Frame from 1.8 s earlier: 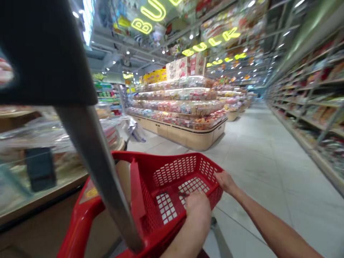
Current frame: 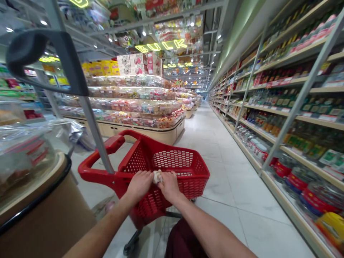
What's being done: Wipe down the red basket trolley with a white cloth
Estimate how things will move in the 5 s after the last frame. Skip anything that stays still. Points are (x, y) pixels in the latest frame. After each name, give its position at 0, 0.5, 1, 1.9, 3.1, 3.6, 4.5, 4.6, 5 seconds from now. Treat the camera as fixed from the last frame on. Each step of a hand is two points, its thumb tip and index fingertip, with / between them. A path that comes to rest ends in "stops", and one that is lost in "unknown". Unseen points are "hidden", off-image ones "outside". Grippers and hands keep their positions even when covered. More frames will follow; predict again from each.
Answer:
red basket trolley: (160, 176) (170, 164) (172, 160) (173, 158) (173, 159) (172, 159) (172, 157) (173, 158) (172, 160)
white cloth: (157, 176) (168, 169) (179, 162) (188, 159) (200, 159) (185, 160) (169, 156) (153, 150) (160, 138)
left hand: (149, 178)/(150, 180) (162, 167)/(164, 167) (164, 159)/(164, 158) (159, 155)/(160, 156) (152, 163)/(158, 157) (155, 161)/(162, 156) (139, 158)/(140, 150) (139, 159)/(141, 150) (136, 159)/(141, 150)
right hand: (160, 182)/(158, 174) (173, 172)/(169, 162) (183, 165)/(180, 159) (190, 162)/(189, 156) (202, 164)/(198, 157) (188, 166)/(183, 158) (171, 159)/(168, 153) (156, 156)/(154, 148) (166, 141)/(161, 134)

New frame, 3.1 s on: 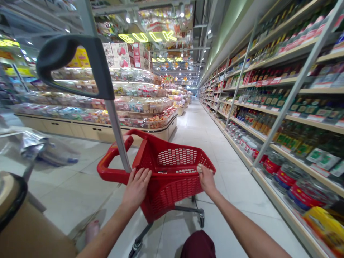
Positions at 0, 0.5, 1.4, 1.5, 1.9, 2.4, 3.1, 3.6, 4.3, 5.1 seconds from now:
white cloth: (199, 169) (183, 172) (165, 170) (144, 166) (154, 152) (122, 140) (149, 172) (177, 173) (180, 176) (205, 171)
left hand: (144, 182)/(152, 173) (148, 179)/(156, 172) (126, 178)/(128, 167) (126, 179)/(129, 167) (122, 180)/(129, 167) (122, 180)/(130, 166) (122, 179)/(127, 168) (155, 179)/(157, 177) (160, 179)/(158, 175) (156, 177)/(154, 176)
right hand: (202, 175)/(197, 167) (187, 179)/(181, 169) (167, 173)/(163, 166) (149, 173)/(146, 163) (161, 156)/(154, 148) (134, 153)/(125, 152) (154, 170)/(151, 165) (181, 174)/(176, 171) (189, 169)/(187, 169) (205, 175)/(200, 169)

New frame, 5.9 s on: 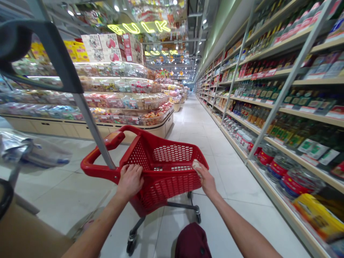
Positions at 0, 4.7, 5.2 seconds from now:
white cloth: (196, 165) (156, 182) (174, 189)
left hand: (141, 175)/(142, 174) (139, 168)/(148, 163) (140, 169)/(149, 161)
right hand: (201, 176)/(194, 169) (158, 191)/(151, 188) (178, 197)/(172, 189)

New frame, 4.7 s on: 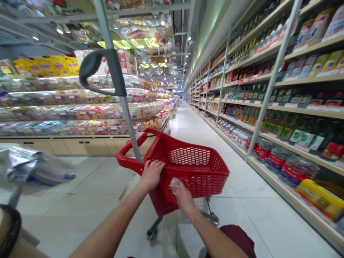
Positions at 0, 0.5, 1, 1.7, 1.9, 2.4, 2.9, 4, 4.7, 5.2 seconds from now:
red basket trolley: (179, 172) (183, 176) (185, 172) (186, 170) (186, 168) (186, 168) (185, 169) (183, 166) stops
white cloth: (175, 184) (195, 189) (226, 189) (221, 175) (219, 170) (232, 170) (226, 166) (219, 164) (191, 163) (194, 163)
left hand: (158, 171)/(166, 166) (161, 172)/(166, 164) (167, 169)/(170, 160) (170, 170)/(173, 159) (170, 171)/(175, 160) (171, 175)/(176, 162) (174, 177)/(177, 164) stops
right hand: (179, 194)/(172, 192) (200, 196)/(193, 189) (229, 200)/(222, 192) (223, 174)/(217, 165) (225, 178)/(217, 168) (227, 172)/(222, 167) (221, 172)/(219, 169) (225, 170)/(217, 165) (201, 173)/(192, 164) (198, 170)/(192, 163)

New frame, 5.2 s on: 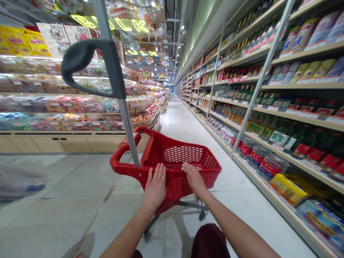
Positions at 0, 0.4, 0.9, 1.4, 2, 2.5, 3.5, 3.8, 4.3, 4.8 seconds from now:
red basket trolley: (175, 171) (176, 170) (177, 177) (177, 175) (176, 177) (176, 174) stops
white cloth: (184, 166) (172, 165) (124, 113) (142, 142) (151, 191) (165, 166) (168, 164) (164, 167) (183, 168) (222, 172)
left hand: (163, 183)/(165, 167) (170, 179)/(172, 163) (130, 134)/(135, 122) (139, 163)/(149, 156) (151, 197)/(161, 192) (157, 184)/(165, 177) (162, 165)/(162, 154) (150, 173)/(155, 164) (155, 177)/(162, 165) (163, 181)/(169, 167)
right hand: (188, 173)/(182, 166) (173, 168)/(171, 157) (183, 179)/(182, 169) (186, 178)/(184, 170) (186, 180)/(184, 171) (188, 181)/(184, 172) (166, 167)/(168, 155) (171, 175)/(163, 168) (187, 175)/(180, 169) (220, 184)/(215, 171)

